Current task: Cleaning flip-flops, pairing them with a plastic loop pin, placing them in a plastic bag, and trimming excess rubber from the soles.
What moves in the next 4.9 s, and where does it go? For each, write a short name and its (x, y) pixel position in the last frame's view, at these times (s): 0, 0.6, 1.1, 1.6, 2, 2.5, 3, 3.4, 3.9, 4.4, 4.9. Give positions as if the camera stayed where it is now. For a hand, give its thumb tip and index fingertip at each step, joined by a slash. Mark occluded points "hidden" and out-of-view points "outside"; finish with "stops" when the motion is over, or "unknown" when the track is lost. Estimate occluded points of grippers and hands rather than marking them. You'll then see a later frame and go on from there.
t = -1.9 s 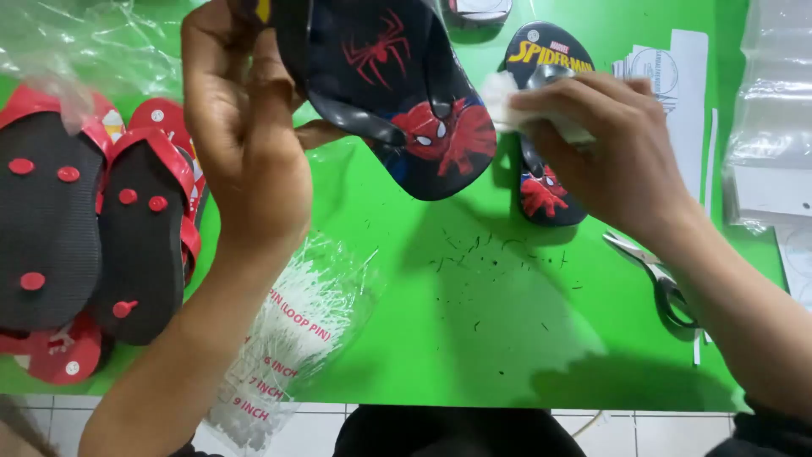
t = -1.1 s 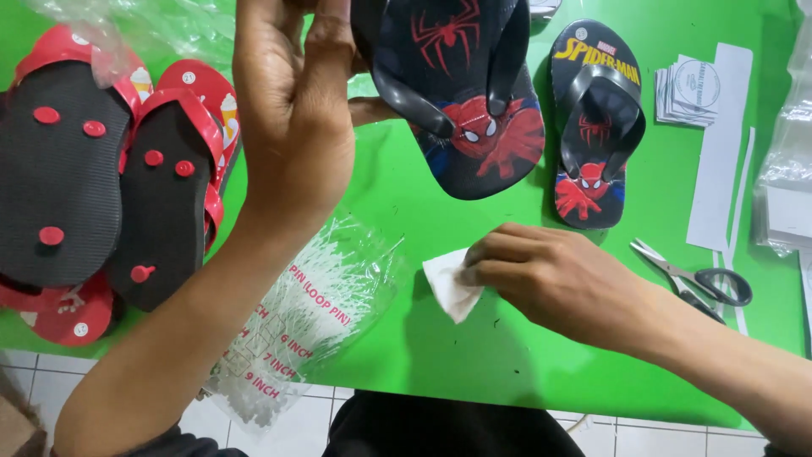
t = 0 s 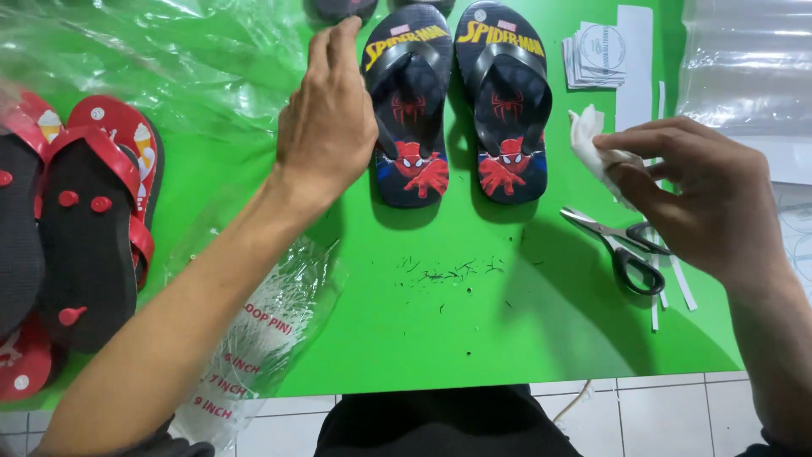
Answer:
black Spider-Man flip-flop with size sticker: (506, 102) (491, 100) (476, 79) (499, 101) stops
white wiping cloth: (596, 146) (569, 108) (465, 275) (492, 282) (537, 279) (566, 296) stops
thin white plastic loop pin: hidden hidden hidden hidden hidden hidden hidden (345, 223) (437, 133) (468, 107) (458, 139)
left hand: (350, 79)/(354, 22) (460, 52)/(461, 43) (435, 12)/(438, 3) (483, 43)/(482, 28) (475, 99)/(459, 62) (297, 385)/(218, 298) (286, 341)/(204, 273) (291, 318)/(213, 247) (283, 254)/(212, 204) (451, 124)/(435, 47) (434, 153)/(434, 127)
right hand: (611, 179)/(605, 142) (590, 132)/(578, 104) (501, 289)/(466, 280) (526, 301)/(494, 286) (571, 303)/(537, 286) (422, 262)/(403, 254) (326, 273)/(322, 263) (367, 216)/(359, 209) (489, 145)/(482, 120) (529, 124)/(518, 114) (493, 149)/(489, 146)

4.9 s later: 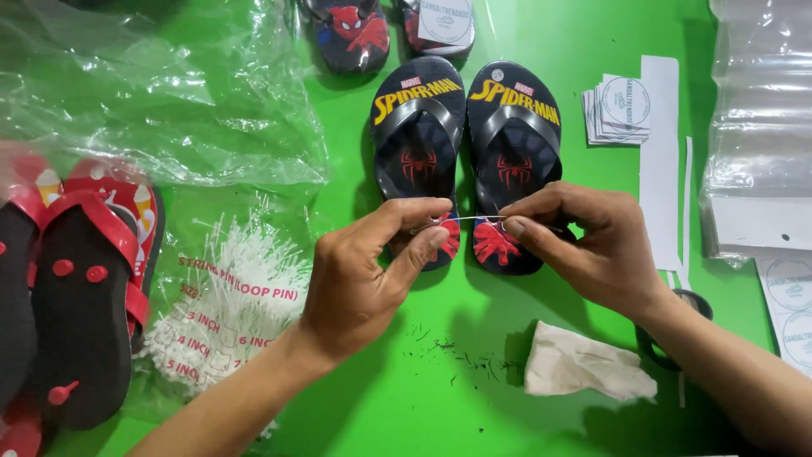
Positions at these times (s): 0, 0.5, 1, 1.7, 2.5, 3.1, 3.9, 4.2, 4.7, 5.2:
thin white plastic loop pin: (472, 218) (454, 185) (394, 154) (435, 172) (459, 169) (455, 168) (456, 162) (452, 169) (468, 171) (480, 177)
left hand: (445, 239)/(446, 211) (398, 204)/(384, 203) (346, 185)/(333, 194) (399, 206)/(383, 213) (422, 188)/(415, 186) (438, 179)/(436, 175) (425, 179)/(430, 170) (430, 180)/(435, 171) (430, 183)/(419, 179) (459, 194)/(430, 193)
right hand: (509, 227)/(505, 221) (518, 199)/(517, 189) (521, 195)/(520, 185) (494, 180)/(492, 149) (484, 179)/(468, 156) (477, 171)/(462, 161) (498, 173)/(480, 150) (480, 166)/(465, 156) (495, 178)/(495, 169) (525, 185)/(531, 181)

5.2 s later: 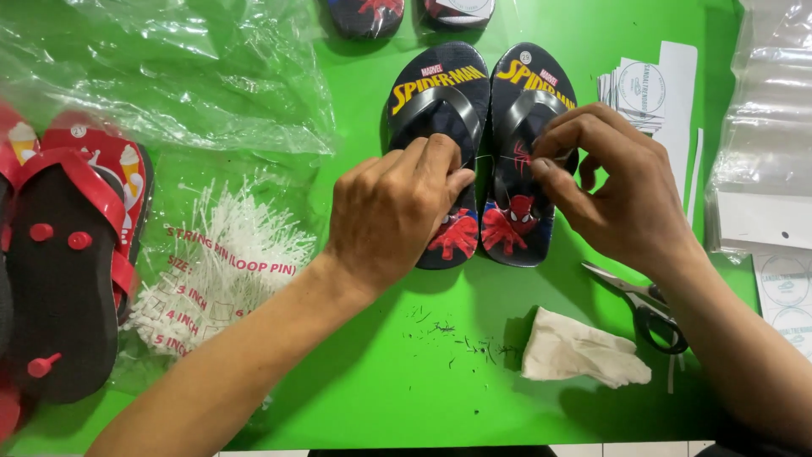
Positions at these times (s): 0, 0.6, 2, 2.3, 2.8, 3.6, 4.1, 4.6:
thin white plastic loop pin: (495, 156) (490, 187) (490, 187) (496, 183) stops
left hand: (471, 173)/(443, 170) (490, 191)/(476, 187) (477, 179)/(486, 176) (464, 171)/(470, 188) (480, 184)/(476, 200) (477, 195)/(469, 216) (458, 203)/(461, 221) (474, 187)/(481, 189)
right hand: (540, 167)/(546, 162) (499, 198)/(506, 185) (506, 185)/(505, 185) (513, 180)/(513, 180) stops

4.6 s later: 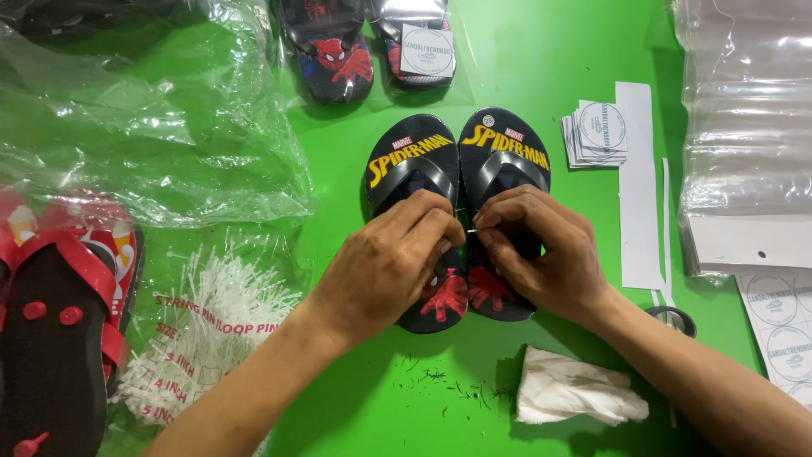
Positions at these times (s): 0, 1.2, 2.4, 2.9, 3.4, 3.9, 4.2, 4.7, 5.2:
thin white plastic loop pin: (471, 231) (465, 238) (465, 240) (465, 237) (465, 240) (461, 233) (476, 226) (469, 250) (464, 253)
left hand: (447, 237)/(454, 237) (447, 233)/(453, 232) (459, 240)/(456, 244) (456, 240)/(454, 240) (457, 242)/(456, 245) (455, 234)/(450, 235) (461, 233)/(448, 241) (458, 235)/(443, 243) (439, 216)/(433, 218)
right hand: (484, 229)/(485, 228) (481, 237)/(482, 237) (481, 236)/(476, 240) (475, 233)/(477, 235) (477, 235)/(474, 238) (469, 234)/(470, 229) (497, 217)/(497, 206) (626, 195)/(636, 160) (751, 272)/(745, 216)

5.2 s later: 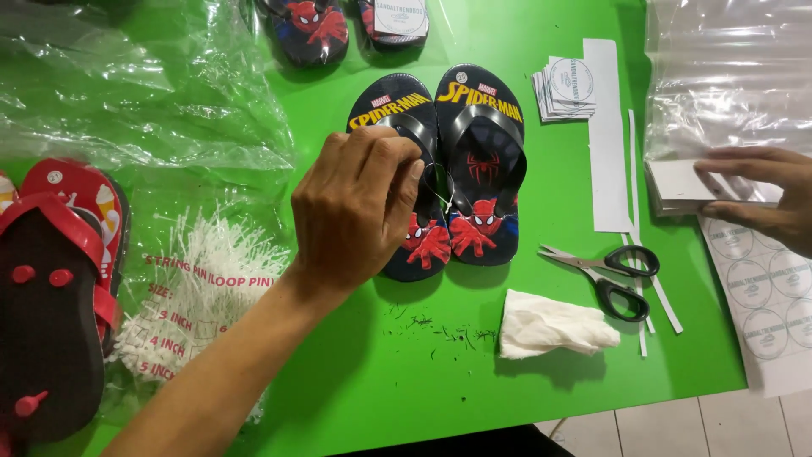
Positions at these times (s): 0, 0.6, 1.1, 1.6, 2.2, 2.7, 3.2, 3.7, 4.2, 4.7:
black Spider-Man flip-flop with size sticker: (482, 165) (482, 165) (482, 165) (482, 165) (482, 165) (482, 165) (482, 165) (482, 165) (482, 165) (481, 199)
clear plastic bag with white header card: (733, 95) (737, 69) (734, 66) (397, 136) (382, 128) (377, 124) (405, 118) (429, 141) (417, 124) (403, 57)
left hand: (415, 154)/(409, 158) (403, 147)/(394, 143) (511, 148)/(542, 139) (394, 242)/(412, 239) (411, 255)/(408, 232) (397, 229)/(400, 214) (434, 190)/(435, 198) (529, 278)/(529, 292) (508, 247)/(516, 256) (413, 131)/(412, 140)
right hand: (714, 214)/(708, 162) (785, 130)/(774, 126) (735, 122)/(736, 138) (472, 246)/(459, 224) (461, 247)/(443, 213) (457, 208)/(450, 193) (469, 219)/(479, 223) (362, 169)/(386, 10) (380, 191)/(362, 103) (508, 170)/(494, 156)

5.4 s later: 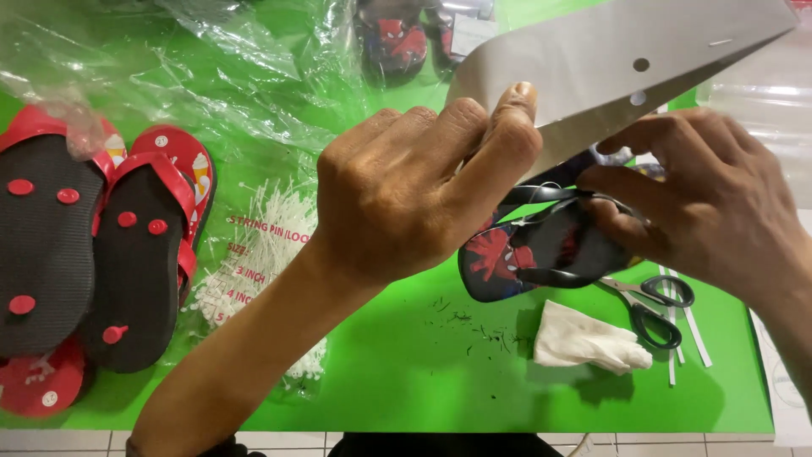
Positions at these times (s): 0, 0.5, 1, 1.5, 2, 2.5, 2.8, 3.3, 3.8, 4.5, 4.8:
black Spider-Man flip-flop: (558, 248) (643, 333) (593, 262) (529, 230) (529, 229) (524, 235) (521, 231) (521, 151) (497, 126) (461, 128) (465, 129)
black Spider-Man flip-flop with size sticker: (577, 171) (684, 215) (627, 173) (573, 172) (581, 168) (588, 175) (584, 172) (582, 117) (563, 84) (526, 97) (529, 97)
thin white plastic loop pin: (546, 203) (653, 258) (577, 182) hidden hidden hidden hidden hidden hidden hidden hidden
clear plastic bag with white header card: (558, 57) (530, 68) (494, 91) (460, 90) (472, 84) (475, 87) (478, 85) (500, 87) (529, 95) (499, 102) (499, 103)
left hand: (527, 102)/(521, 115) (546, 105)/(551, 129) (545, 158)/(547, 156) (508, 160)/(516, 157) (508, 153)/(523, 144) (517, 151)/(521, 141) (521, 145)/(528, 132) (575, 138)/(578, 141) (650, 176)/(647, 192) (631, 150)/(609, 164) (655, 142)/(641, 155)
right hand: (589, 206)/(588, 180) (705, 293)/(705, 266) (610, 210)/(627, 184) (576, 194)/(597, 148) (591, 183)/(623, 143) (541, 333)/(582, 216) (546, 305)/(555, 245) (573, 218)/(578, 195) (577, 200)/(580, 203) (575, 172)/(575, 177) (560, 177)/(559, 183)

